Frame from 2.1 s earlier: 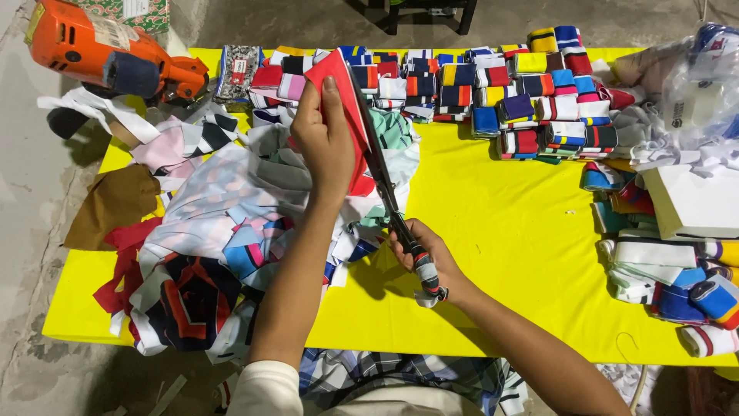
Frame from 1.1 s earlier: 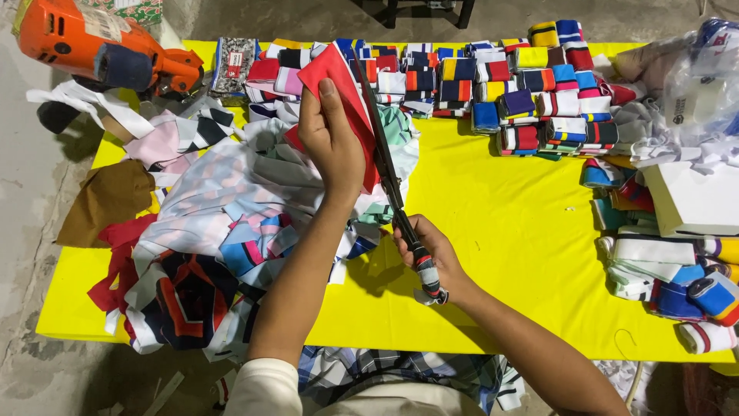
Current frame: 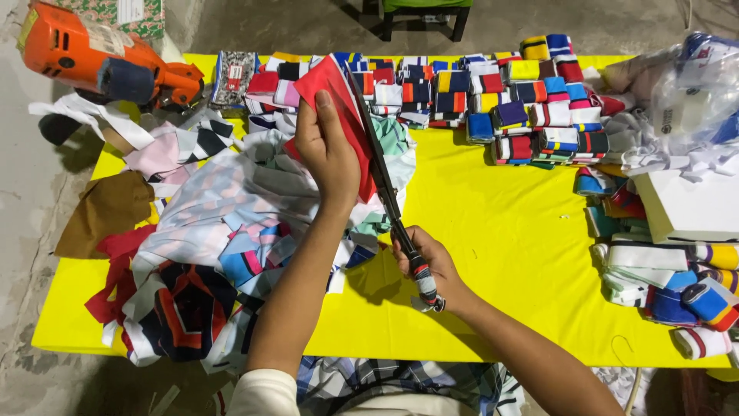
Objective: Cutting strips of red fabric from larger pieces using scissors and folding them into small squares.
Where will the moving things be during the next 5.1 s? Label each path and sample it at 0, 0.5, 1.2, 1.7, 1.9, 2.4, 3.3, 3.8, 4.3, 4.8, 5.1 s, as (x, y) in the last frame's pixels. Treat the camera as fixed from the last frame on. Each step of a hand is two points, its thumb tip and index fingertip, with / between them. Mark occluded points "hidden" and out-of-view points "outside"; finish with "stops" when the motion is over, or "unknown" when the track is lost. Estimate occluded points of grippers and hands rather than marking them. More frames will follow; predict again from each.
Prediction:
large black tailor scissors: (388, 201) (387, 202) (401, 200) (402, 195) (401, 194) (402, 195) (400, 201) (367, 217) (370, 214) (372, 229) (362, 235)
red fabric strip: (350, 122) (349, 122) (373, 127) (374, 127) (374, 128) (372, 128) (355, 129) (301, 122) (311, 134) (288, 130) (266, 125)
left hand: (323, 102)/(341, 106) (320, 101)/(340, 110) (353, 113)/(370, 129) (356, 113)/(372, 120) (353, 113)/(373, 117) (352, 112)/(372, 120) (328, 98)/(346, 115) (285, 81)/(283, 70) (291, 81)/(294, 92) (239, 72)/(255, 104) (224, 73)/(236, 106)
right hand: (397, 259)/(395, 252) (396, 259)/(395, 255) (408, 261)/(401, 247) (406, 259)/(400, 247) (406, 259)/(401, 248) (405, 260)/(403, 251) (407, 263)/(397, 250) (391, 275)/(380, 273) (391, 274)/(380, 272) (403, 285)/(390, 264) (403, 291)/(418, 298)

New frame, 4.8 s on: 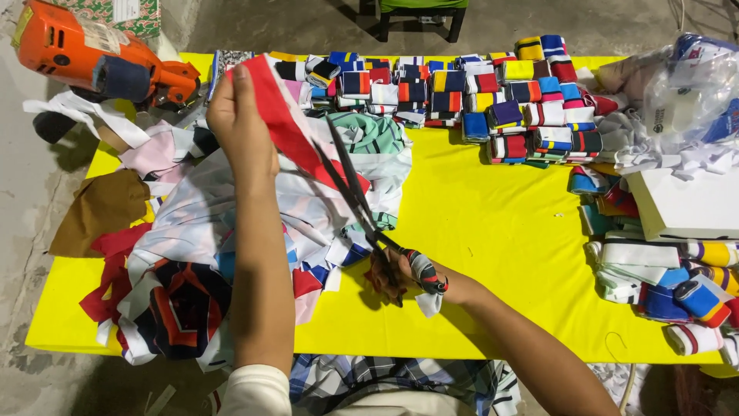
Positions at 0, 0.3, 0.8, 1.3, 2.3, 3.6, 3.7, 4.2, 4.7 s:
large black tailor scissors: (368, 226) (358, 232) (371, 215) (393, 199) (386, 201) (385, 199) (383, 197) (377, 206) (379, 205)
red fabric strip: (285, 127) (263, 122) (307, 136) (359, 122) (359, 122) (353, 134) (353, 137) (340, 145) (346, 138)
left hand: (236, 69)/(252, 101) (220, 70)/(232, 103) (278, 75)/(288, 106) (347, 95)/(347, 113) (340, 101)/(330, 80) (338, 91)/(336, 58) (343, 93)/(332, 60) (326, 87)/(314, 127) (321, 92)/(332, 120)
right hand: (399, 282)/(386, 261) (399, 288)/(414, 295) (402, 278)/(386, 271) (412, 261)/(390, 245) (403, 235)/(386, 244) (407, 227)/(388, 246) (403, 227)/(388, 247) (394, 264)/(386, 262) (390, 263)/(382, 250)

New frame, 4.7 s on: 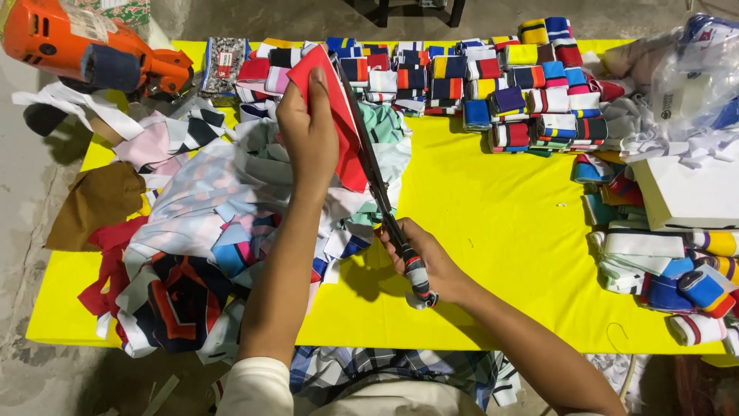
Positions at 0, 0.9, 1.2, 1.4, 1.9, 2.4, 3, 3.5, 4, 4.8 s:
large black tailor scissors: (379, 194) (380, 191) (379, 192) (378, 191) (377, 193) (378, 194) (377, 195) (376, 195) (375, 196) (397, 243)
red fabric strip: (343, 125) (341, 125) (341, 124) (340, 124) (339, 124) (337, 124) (334, 124) (331, 122) (322, 121) (333, 131)
left hand: (316, 76)/(328, 106) (314, 78)/(326, 109) (309, 78)/(321, 106) (307, 74)/(320, 104) (305, 76)/(317, 104) (303, 76)/(321, 89) (300, 74)/(316, 93) (298, 72)/(310, 100) (291, 64)/(294, 103) (329, 91)/(330, 98)
right hand: (390, 254)/(382, 241) (392, 250)/(387, 244) (393, 252)/(389, 245) (390, 254)/(390, 245) (393, 251)/(391, 246) (394, 254)/(393, 249) (394, 255)/(394, 250) (393, 255)/(392, 251) (397, 254)/(384, 247) (446, 289)/(441, 248)

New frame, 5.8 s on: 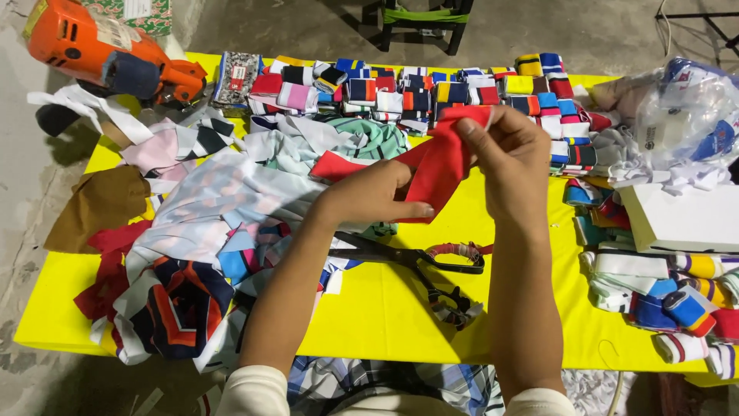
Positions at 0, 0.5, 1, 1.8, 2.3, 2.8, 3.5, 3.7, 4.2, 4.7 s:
red fabric strip: (439, 168) (461, 150) (409, 172) (314, 130) (318, 136) (381, 140) (407, 191) (401, 185) (361, 160) (330, 166)
thin white fabric trimming: hidden hidden hidden (386, 106) (457, 155) hidden hidden hidden (427, 166) (436, 198)
left hand: (425, 215)/(424, 197) (367, 189)/(368, 192) (426, 182)/(428, 175) (276, 72)/(298, 52) (308, 84)/(330, 66) (348, 109)/(368, 109) (395, 141)/(427, 198) (396, 124)/(411, 144) (326, 103)/(341, 113) (293, 73)/(325, 83)
right hand: (463, 120)/(468, 123) (560, 92)/(557, 88) (413, 150)/(416, 148) (472, 148)/(458, 148) (483, 151)/(474, 143) (401, 190)/(390, 189) (421, 165)/(405, 178) (418, 186)/(398, 192) (422, 167)/(410, 170) (433, 179)/(422, 181)

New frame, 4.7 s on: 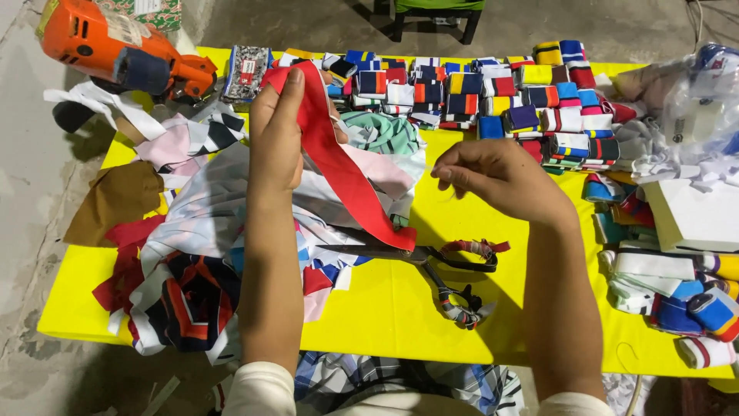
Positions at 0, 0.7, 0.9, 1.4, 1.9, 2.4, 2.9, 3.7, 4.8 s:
large black tailor scissors: (413, 254) (424, 251) (430, 251) (443, 251) (449, 221) (432, 227) (412, 202) (403, 177) (385, 192)
red fabric strip: (335, 164) (347, 188) (342, 190) (342, 162) (349, 160) (355, 158) (368, 152) (367, 146) (351, 160)
thin white fabric trimming: (446, 194) (426, 219) (426, 219) (426, 219) (426, 219) hidden hidden hidden hidden
left hand: (296, 70)/(329, 79) (348, 104)/(344, 142) (349, 109)/(350, 130) (322, 86)/(328, 76) (337, 93)/(320, 56) (354, 99)/(331, 55) (377, 111)/(349, 57) (372, 122)/(338, 61) (354, 113)/(335, 93)
right hand: (441, 176)/(430, 178) (460, 298)/(451, 255) (463, 288)/(453, 250) (481, 288)/(474, 266) (496, 295)/(456, 268) (469, 265)/(443, 272) (439, 224)/(415, 238) (407, 236)/(401, 223) (407, 227)/(396, 233)

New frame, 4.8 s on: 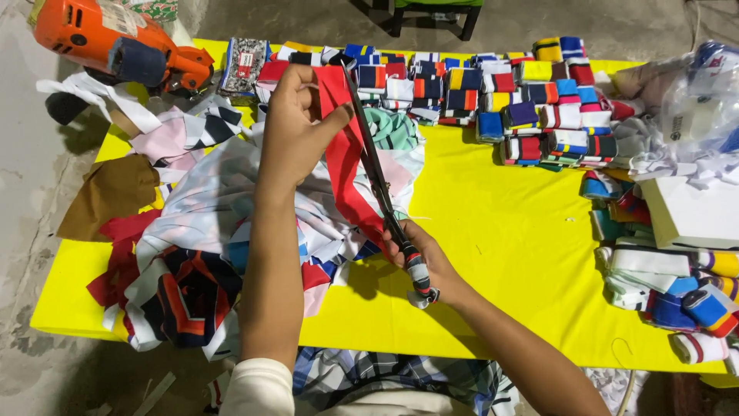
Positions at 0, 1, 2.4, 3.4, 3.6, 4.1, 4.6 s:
left hand: (348, 108)/(328, 88) (322, 68)/(326, 108) (358, 145)/(347, 73) (371, 143)/(351, 66) (375, 141)/(352, 62) (372, 142)/(355, 63) (376, 142)/(360, 61)
right hand: (401, 225)/(390, 231) (393, 254)/(385, 239) (397, 253)/(392, 234) (398, 253)/(392, 241) (398, 253)/(392, 244) (397, 264)/(394, 249) (398, 260)/(395, 250)

